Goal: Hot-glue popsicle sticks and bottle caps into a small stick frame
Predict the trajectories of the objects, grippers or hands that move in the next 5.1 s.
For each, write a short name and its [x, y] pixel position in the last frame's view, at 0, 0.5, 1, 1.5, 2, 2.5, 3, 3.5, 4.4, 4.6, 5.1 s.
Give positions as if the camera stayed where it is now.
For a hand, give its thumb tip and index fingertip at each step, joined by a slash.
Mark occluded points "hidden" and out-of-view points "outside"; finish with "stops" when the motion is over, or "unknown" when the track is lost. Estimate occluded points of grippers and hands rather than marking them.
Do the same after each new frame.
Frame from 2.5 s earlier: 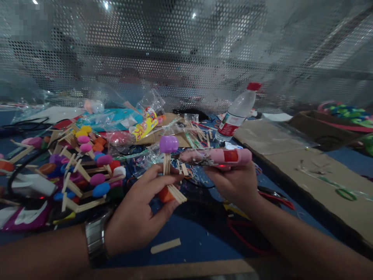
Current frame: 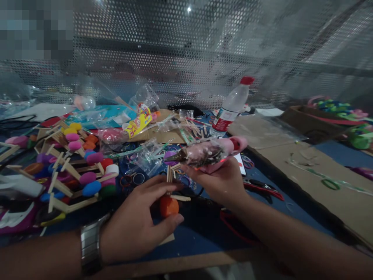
popsicle stick frame with orange and purple caps: [171, 185] [170, 185] [170, 185] [170, 192] [169, 187] [166, 179] [166, 179] [167, 181] [171, 189] stops
pink hot glue gun: [210, 152] [208, 156] [203, 159] [199, 165] [199, 158] [206, 144] [192, 138] [186, 141] [184, 144] stops
left hand: [182, 216]/[184, 189] [182, 215]/[186, 188] [181, 215]/[186, 186] [178, 216]/[182, 186] [181, 215]/[185, 187] [184, 204]/[180, 178] [182, 211]/[180, 180] [185, 219]/[185, 183] [189, 224]/[189, 198] [188, 223]/[191, 199] [187, 220]/[186, 192]
right hand: [180, 165]/[190, 174] [181, 169]/[187, 173] [183, 171]/[184, 173] [183, 175]/[184, 171] [181, 172]/[185, 174] [193, 150]/[197, 148] [188, 148]/[194, 148] [184, 147]/[183, 141] [186, 169]/[168, 172] [186, 170]/[172, 172] [182, 166]/[182, 163]

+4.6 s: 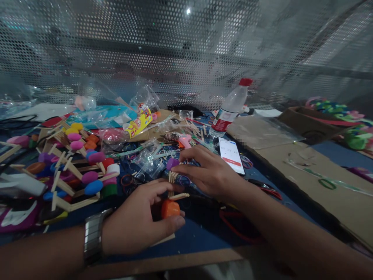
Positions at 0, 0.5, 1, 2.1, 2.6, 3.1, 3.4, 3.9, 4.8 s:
short bundle of popsicle stick pieces: hidden [184, 162] [178, 168] [178, 170] stops
left hand: [189, 221]/[191, 198] [187, 218]/[186, 191] [188, 222]/[187, 194] [188, 223]/[188, 193] [189, 222]/[187, 193] [188, 222]/[187, 194] [187, 223]/[187, 193] [187, 222]/[188, 193] [191, 233]/[189, 195]
right hand: [186, 170]/[172, 171] [182, 165]/[182, 162] [177, 171]/[179, 169] [176, 171]/[177, 173] stops

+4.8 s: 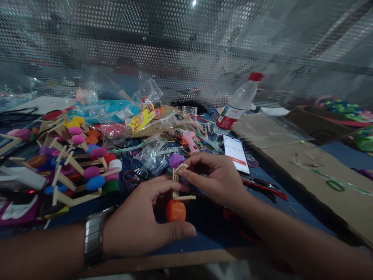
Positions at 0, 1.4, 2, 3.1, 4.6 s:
left hand: [196, 232]/[193, 193] [195, 228]/[192, 193] [193, 229]/[192, 194] [193, 230]/[192, 194] [198, 229]/[201, 191]

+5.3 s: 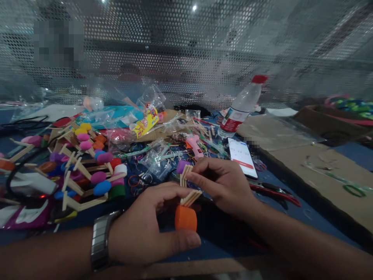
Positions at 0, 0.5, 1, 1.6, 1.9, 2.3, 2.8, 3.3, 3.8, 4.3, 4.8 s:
popsicle stick frame with orange and purple caps: [185, 193] [185, 193] [184, 192] [183, 190] [181, 186] [175, 191] [174, 173] [169, 173] [175, 183] stops
short bundle of popsicle stick pieces: [186, 173] [186, 173] [185, 173] [184, 171] [184, 168] [186, 170] [193, 163] [186, 166] [193, 177] [193, 180] [193, 182]
left hand: [199, 244]/[205, 204] [201, 245]/[204, 206] [202, 240]/[206, 203] [202, 234]/[202, 197] [197, 220]/[200, 194] [174, 197]/[190, 199] [177, 190]/[175, 169] [178, 175]/[171, 171] [184, 184]/[177, 181] [185, 186]/[179, 185] [186, 187]/[180, 192]
right hand: [185, 174]/[190, 180] [185, 174]/[190, 181] [185, 173]/[190, 181] [182, 173]/[188, 179] [185, 169]/[186, 171] [198, 177]/[184, 154] [196, 185]/[194, 168] [191, 194]/[189, 171] [196, 179]/[185, 167] [189, 187]/[191, 188] [187, 190]/[191, 190]

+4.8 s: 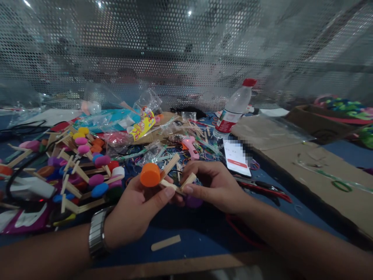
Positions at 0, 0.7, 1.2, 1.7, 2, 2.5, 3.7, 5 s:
popsicle stick frame with orange and purple caps: [171, 186] [176, 194] [187, 219] [186, 220] [183, 214] [167, 174] [164, 191] hidden
short bundle of popsicle stick pieces: [188, 182] [195, 189] [209, 227] [209, 230] [205, 223] [181, 167] [174, 185] hidden
left hand: [181, 186]/[176, 192] [183, 199]/[176, 192] [188, 233]/[186, 218] [187, 228]/[188, 218] [184, 222]/[185, 212] [172, 178]/[162, 170] [139, 160]/[154, 163] [164, 232]/[179, 236]
right hand: [182, 189]/[186, 190] [192, 157]/[207, 166] [204, 141]/[200, 139] [199, 143]/[191, 156] [200, 145]/[196, 171] [187, 189]/[182, 170] [178, 199]/[174, 187] [145, 105]/[139, 105]

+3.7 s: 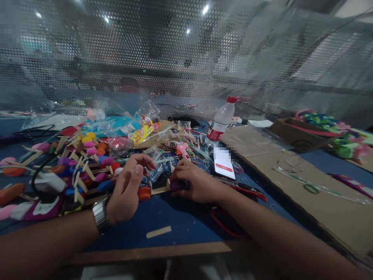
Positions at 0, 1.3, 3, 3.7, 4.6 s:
clear plastic bag with yellow label: [143, 131] [137, 134] [160, 137] [156, 131] [156, 131]
black bottle cap: hidden hidden hidden [183, 135] [175, 152]
left hand: [140, 161]/[152, 164] [158, 215]/[169, 215] [177, 216]/[183, 216] [142, 172]/[141, 164] [163, 174]/[162, 172]
right hand: [171, 197]/[168, 186] [146, 116]/[141, 116] [137, 114]/[138, 109] [181, 146]/[179, 120] [169, 161]/[173, 144]

